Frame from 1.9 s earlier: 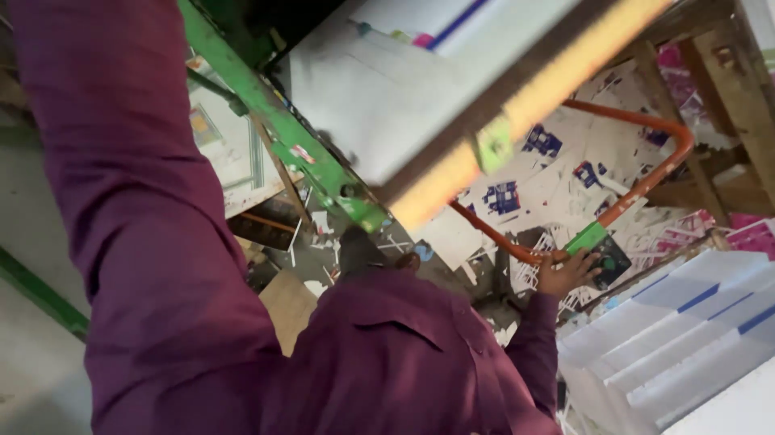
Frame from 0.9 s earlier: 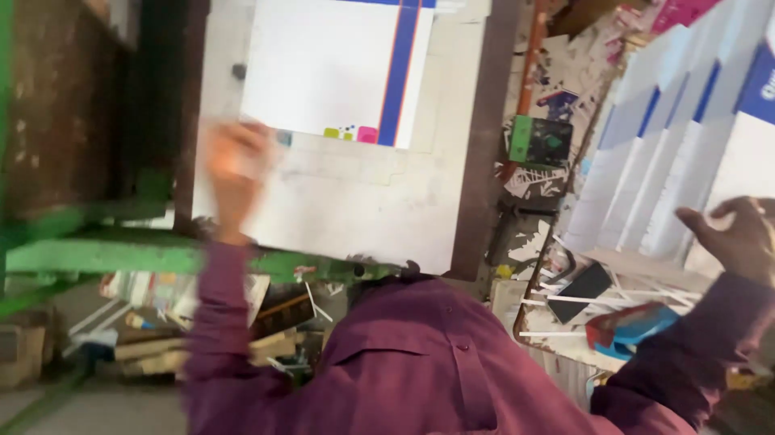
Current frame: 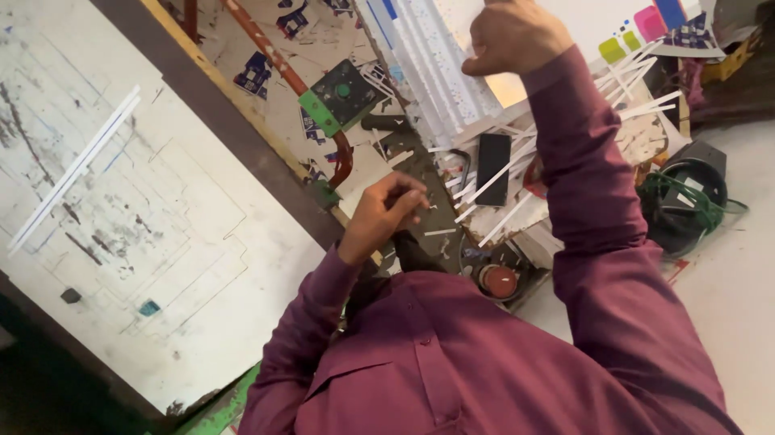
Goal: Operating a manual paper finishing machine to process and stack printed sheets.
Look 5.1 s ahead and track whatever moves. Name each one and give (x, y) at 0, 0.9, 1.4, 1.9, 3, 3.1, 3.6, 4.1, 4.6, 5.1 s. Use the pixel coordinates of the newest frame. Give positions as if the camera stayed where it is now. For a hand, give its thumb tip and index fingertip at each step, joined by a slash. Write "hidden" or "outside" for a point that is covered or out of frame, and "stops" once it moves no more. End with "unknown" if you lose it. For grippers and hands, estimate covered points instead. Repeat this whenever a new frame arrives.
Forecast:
white and blue printed sheet: (587, 18) (125, 192) (64, 247) (67, 271) hidden hidden hidden outside hidden hidden
white and blue printed sheet: hidden (403, 127) (403, 127) (403, 127) (519, 19) (521, 12) (334, 107) (68, 293) (26, 288) outside
left hand: (414, 193)/(420, 191) (25, 323)/(16, 302) (55, 352)/(37, 363) (65, 376)/(62, 378) (388, 176)/(398, 155) (422, 125)/(430, 101) (239, 223)/(245, 195) (44, 430)/(2, 416) (66, 374)/(52, 372) outside
right hand: (470, 68)/(489, 48) (334, 246)/(333, 238) (278, 167)/(271, 138) (270, 172)/(265, 151) (424, 96)/(443, 77) (420, 84)/(441, 66) (472, 182)/(475, 142) (227, 279)/(205, 215) (140, 288)/(114, 256) (152, 282)/(147, 279)

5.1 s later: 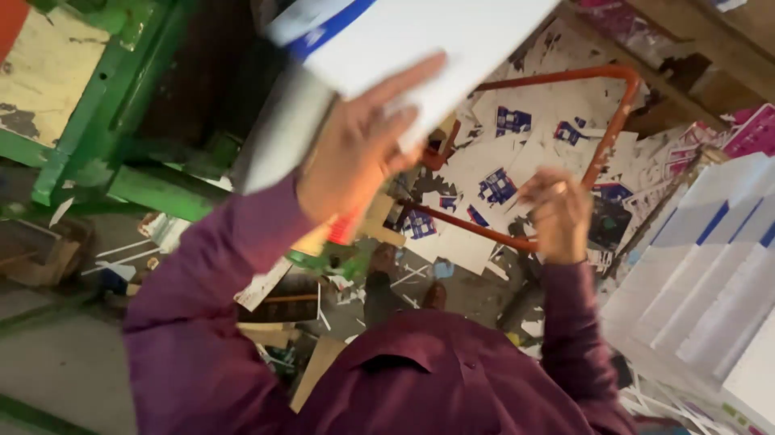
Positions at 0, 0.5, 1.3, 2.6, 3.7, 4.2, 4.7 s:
white and blue printed sheet: (418, 42) (495, 166) (477, 152) hidden hidden hidden hidden
white and blue printed sheet: (757, 375) (757, 375) (757, 375) outside (682, 196) (432, 85) hidden
left hand: (407, 111)/(430, 63) (410, 212)/(428, 188) (315, 173)/(320, 124) (505, 242)/(514, 238) (525, 76)/(528, 70) (334, 89)/(324, 76) (317, 94)/(314, 64)
right hand: (560, 187)/(540, 177) (545, 245)/(549, 223) (526, 248)/(557, 214) (719, 368)/(748, 381) (733, 363)/(744, 368) unknown

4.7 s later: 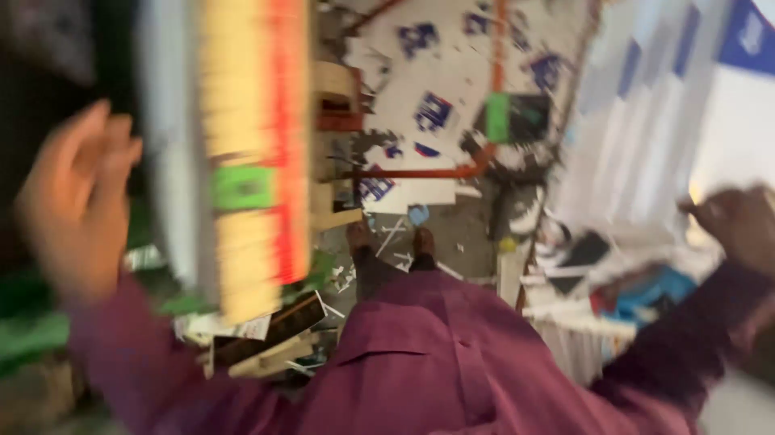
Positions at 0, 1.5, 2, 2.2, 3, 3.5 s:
white and blue printed sheet: (741, 121) (411, 102) (231, 89) (202, 105) hidden hidden
white and blue printed sheet: hidden (663, 207) (663, 207) (663, 207) outside (722, 113)
left hand: (137, 150)/(114, 120) (263, 163)/(254, 130) (171, 156)/(168, 145) (159, 176)/(158, 169) (611, 206)/(622, 202) (646, 175)/(638, 191)
right hand: (684, 210)/(708, 224) (492, 190)/(528, 147) (325, 127)/(316, 101) (421, 133)/(417, 108) (673, 172)/(690, 168) (704, 173)/(720, 160)

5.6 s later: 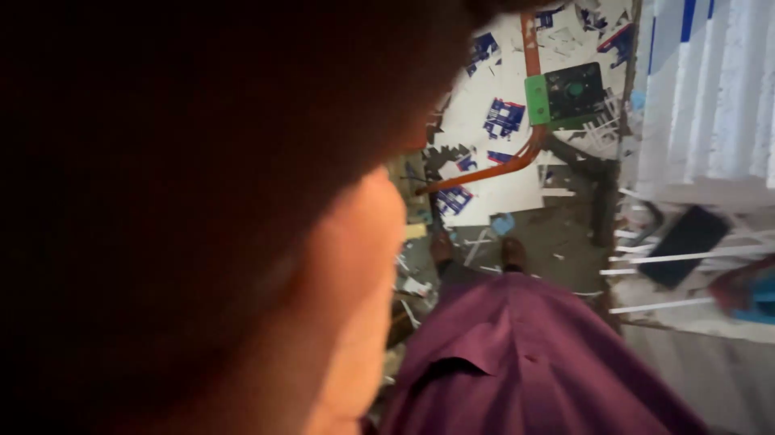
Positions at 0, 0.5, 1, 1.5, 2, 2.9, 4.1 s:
white and blue printed sheet: hidden hidden outside outside outside (512, 119) hidden

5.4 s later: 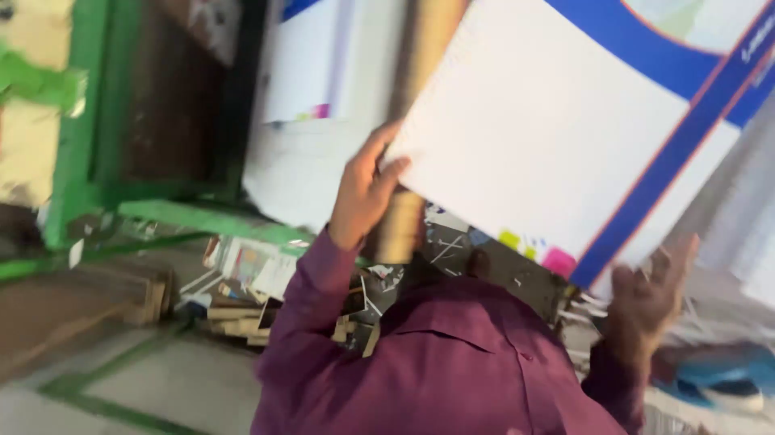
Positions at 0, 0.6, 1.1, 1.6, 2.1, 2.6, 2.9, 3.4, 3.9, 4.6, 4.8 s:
white and blue printed sheet: (575, 121) (352, 59) hidden hidden hidden (539, 6) (539, 6) hidden hidden hidden hidden
white and blue printed sheet: hidden hidden outside outside outside outside outside outside outside (520, 127) (389, 67)
left hand: (406, 161)/(404, 127) (289, 130)/(289, 114) (305, 260)/(312, 246) (667, 212)/(670, 205) (716, 200)/(722, 206) (610, 284)/(618, 296) (610, 287)/(617, 296) (663, 266)/(675, 266) (725, 211)/(736, 206) (352, 162)/(355, 114) (271, 90)/(265, 67)
right hand: (616, 265)/(686, 240) (419, 117)/(423, 99) unknown

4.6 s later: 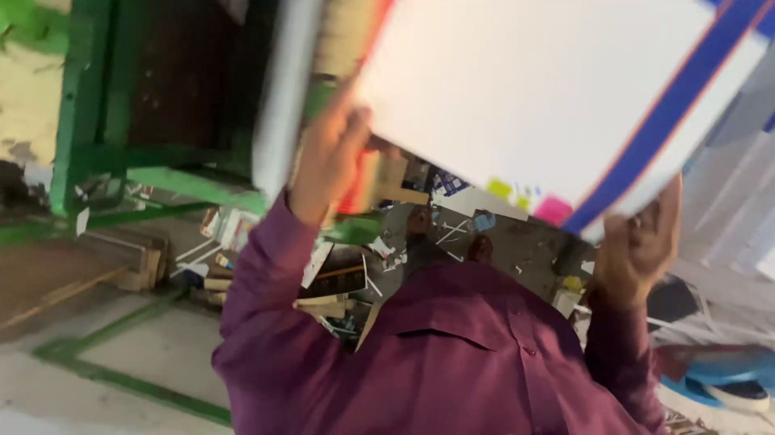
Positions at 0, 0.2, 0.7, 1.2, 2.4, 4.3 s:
white and blue printed sheet: (545, 91) (411, 24) (379, 28) hidden hidden hidden
white and blue printed sheet: hidden hidden hidden outside (685, 147) hidden
left hand: (368, 111)/(375, 61) (286, 38)/(282, 13) (290, 85)/(291, 75) (311, 173)/(320, 166) (472, 169)/(475, 134) outside
right hand: (613, 209)/(668, 164) (495, 76)/(523, 7) (456, 76)/(457, 55) unknown

